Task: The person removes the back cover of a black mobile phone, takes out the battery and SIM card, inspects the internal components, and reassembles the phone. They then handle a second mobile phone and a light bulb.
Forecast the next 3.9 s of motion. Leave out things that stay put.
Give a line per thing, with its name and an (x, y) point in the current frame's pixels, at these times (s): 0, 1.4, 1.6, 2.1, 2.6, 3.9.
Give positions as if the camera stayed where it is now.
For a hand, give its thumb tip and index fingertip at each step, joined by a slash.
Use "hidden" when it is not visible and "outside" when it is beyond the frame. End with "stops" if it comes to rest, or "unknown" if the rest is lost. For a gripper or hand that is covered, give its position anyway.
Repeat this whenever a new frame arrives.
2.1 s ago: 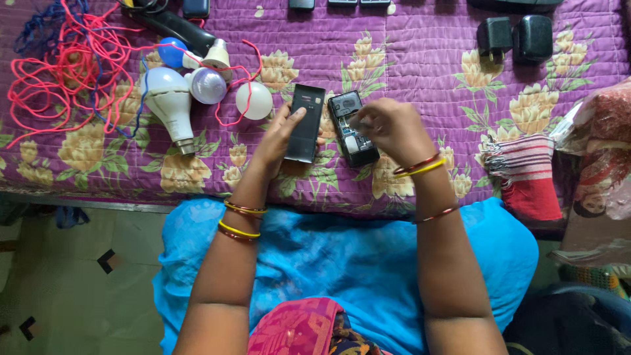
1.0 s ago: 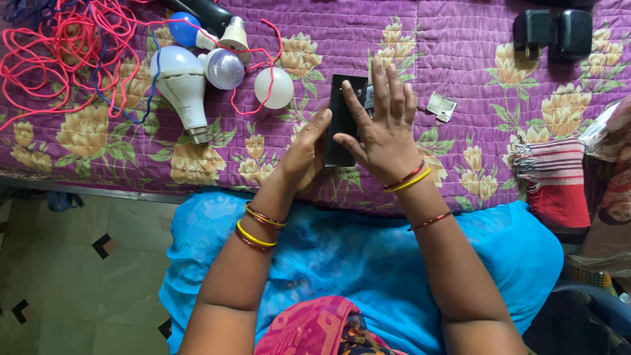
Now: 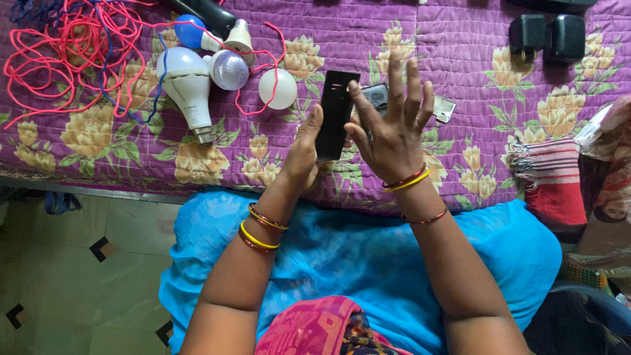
black phone back cover: (336, 114) (331, 126) (335, 127) (330, 124) stops
black mobile phone body: (380, 114) (379, 123) (380, 123) (369, 136) (369, 136) (369, 128)
left hand: (315, 108)/(344, 111) (327, 119)/(324, 83) (334, 124)/(331, 92) (339, 133)/(341, 126) (342, 133)/(345, 121) outside
right hand: (345, 121)/(351, 83) (398, 135)/(394, 118) (397, 141)/(392, 128) (384, 142)/(385, 134) (373, 148)/(385, 141) (371, 131)/(376, 110)

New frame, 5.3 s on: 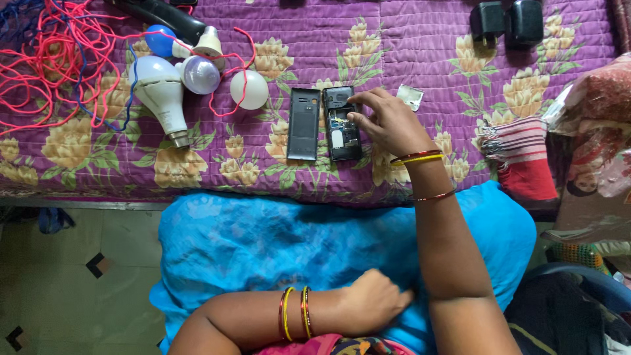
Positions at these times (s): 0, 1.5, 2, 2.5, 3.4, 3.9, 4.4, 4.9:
small silver metal plate: (410, 98) (410, 98) (403, 98) (336, 120) (322, 128) (321, 126) (319, 126) (326, 126)
left hand: (395, 318)/(404, 298) (315, 155)/(303, 114) (311, 138)/(299, 108) (327, 142)/(322, 110) (325, 136)/(319, 125) (321, 132)/(316, 124) (313, 126)/(309, 111) (317, 129)/(323, 127)
right hand: (348, 119)/(350, 101) (354, 114)/(354, 102) (403, 110)/(407, 89) (350, 134)/(344, 122) (336, 126)/(331, 123) (334, 124)/(329, 122) (329, 145)/(323, 120) (341, 116)/(334, 117)

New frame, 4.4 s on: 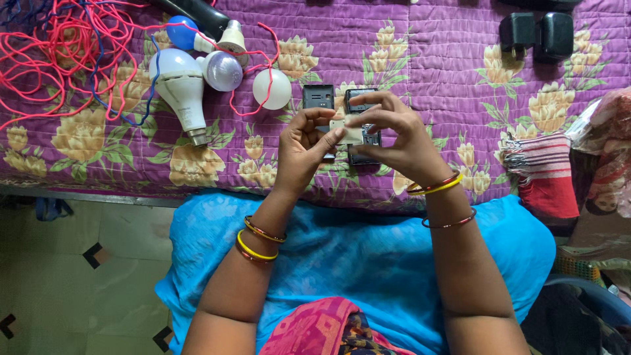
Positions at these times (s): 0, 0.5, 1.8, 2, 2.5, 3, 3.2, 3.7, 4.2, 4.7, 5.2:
small silver metal plate: (347, 130) (352, 130) (350, 129) (351, 133) (347, 123) (345, 126) (346, 123) (350, 129) (352, 117) (341, 120) (338, 120)
left hand: (337, 129)/(333, 113) (340, 132)/(345, 130) (338, 130)/(342, 127) (337, 135)/(342, 132) (337, 130)/(339, 128) (333, 125)/(334, 117) (335, 126)/(334, 119) (335, 128)/(341, 127) (333, 126)/(332, 116) (334, 130)/(329, 125) (326, 125)/(318, 118)
right hand: (353, 150)/(350, 124) (366, 121)/(359, 121) (362, 126)/(357, 126) (367, 129)/(360, 131) (363, 126)/(357, 116) (351, 136)/(348, 120) (358, 131)/(355, 119) (361, 126)/(351, 112) (365, 114)/(355, 119) (347, 127)/(344, 129) (348, 126)/(343, 129)

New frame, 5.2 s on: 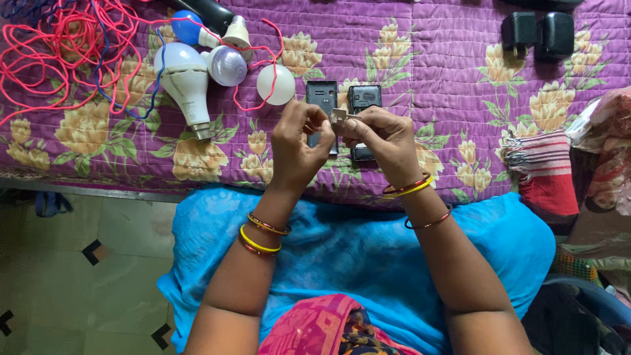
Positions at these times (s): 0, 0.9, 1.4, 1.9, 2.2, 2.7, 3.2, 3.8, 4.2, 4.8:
left hand: (330, 123)/(322, 116) (326, 123)/(329, 109) (335, 126)/(331, 111) (334, 124)/(332, 115) (335, 129)/(327, 124) (332, 127)/(330, 120) (334, 129)/(331, 125) (336, 128)/(332, 103) (337, 128)/(335, 113) (337, 127)/(336, 112)
right hand: (351, 123)/(346, 126) (351, 123)/(342, 124) (349, 126)/(344, 128) (350, 122)/(344, 121) (344, 132)/(341, 134) (355, 122)/(348, 124) (347, 136)/(347, 134) (357, 124)/(351, 125) (351, 129)/(349, 130) (350, 130)/(346, 131)

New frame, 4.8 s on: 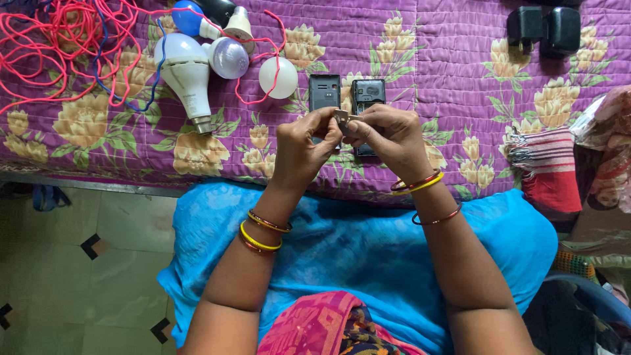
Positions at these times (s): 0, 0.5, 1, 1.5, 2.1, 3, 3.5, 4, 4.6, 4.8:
small silver metal plate: (343, 120) (348, 116) (348, 117) (352, 119) (354, 118) (359, 113) (357, 109) (358, 112) (348, 94) (349, 97)
left hand: (338, 123)/(338, 108) (338, 119)/(339, 106) (331, 117)/(338, 110) (336, 120)/(339, 120) (340, 124)/(337, 108) (334, 121)/(335, 121) (340, 116)/(344, 111) (350, 131)/(346, 111) (330, 111)/(337, 107) (334, 113)/(340, 109)
right hand: (352, 126)/(348, 127) (362, 117)/(351, 117) (363, 116)/(351, 118) (363, 115)/(355, 112) (365, 113)/(357, 112) (373, 105)/(361, 106) (376, 102)/(364, 98) (373, 103)/(366, 99) (352, 117)/(353, 107) (351, 119)/(351, 112)

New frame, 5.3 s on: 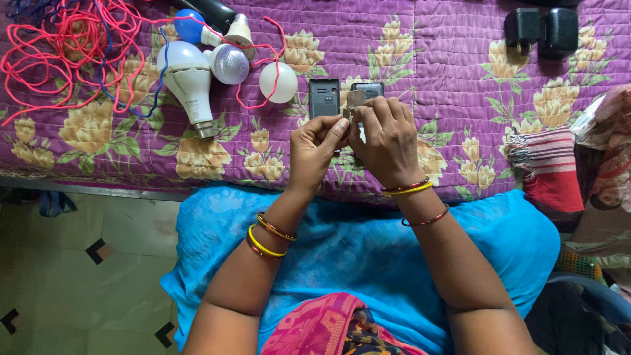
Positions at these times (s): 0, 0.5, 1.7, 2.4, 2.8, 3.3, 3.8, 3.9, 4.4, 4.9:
small silver metal plate: (355, 105) (339, 94) (339, 96) (338, 93) (335, 91) (349, 97) (357, 105) (352, 100) (346, 99) (324, 87)
left hand: (343, 123)/(348, 118) (329, 114)/(336, 111) (330, 114)/(334, 114) (326, 110)/(332, 110) (323, 108)/(329, 108) (330, 112)/(340, 110) (336, 117)/(345, 115) (333, 115)/(341, 112) (327, 113)/(336, 111) (308, 102)/(315, 101)
right hand: (355, 118)/(360, 114) (359, 137)/(367, 144) (342, 146)/(343, 138) (345, 167)/(355, 159) (348, 166)/(360, 158) (378, 106)/(382, 95) (365, 111)/(362, 109) (365, 116)/(364, 113) (354, 131)/(347, 121) (342, 178)/(339, 172)

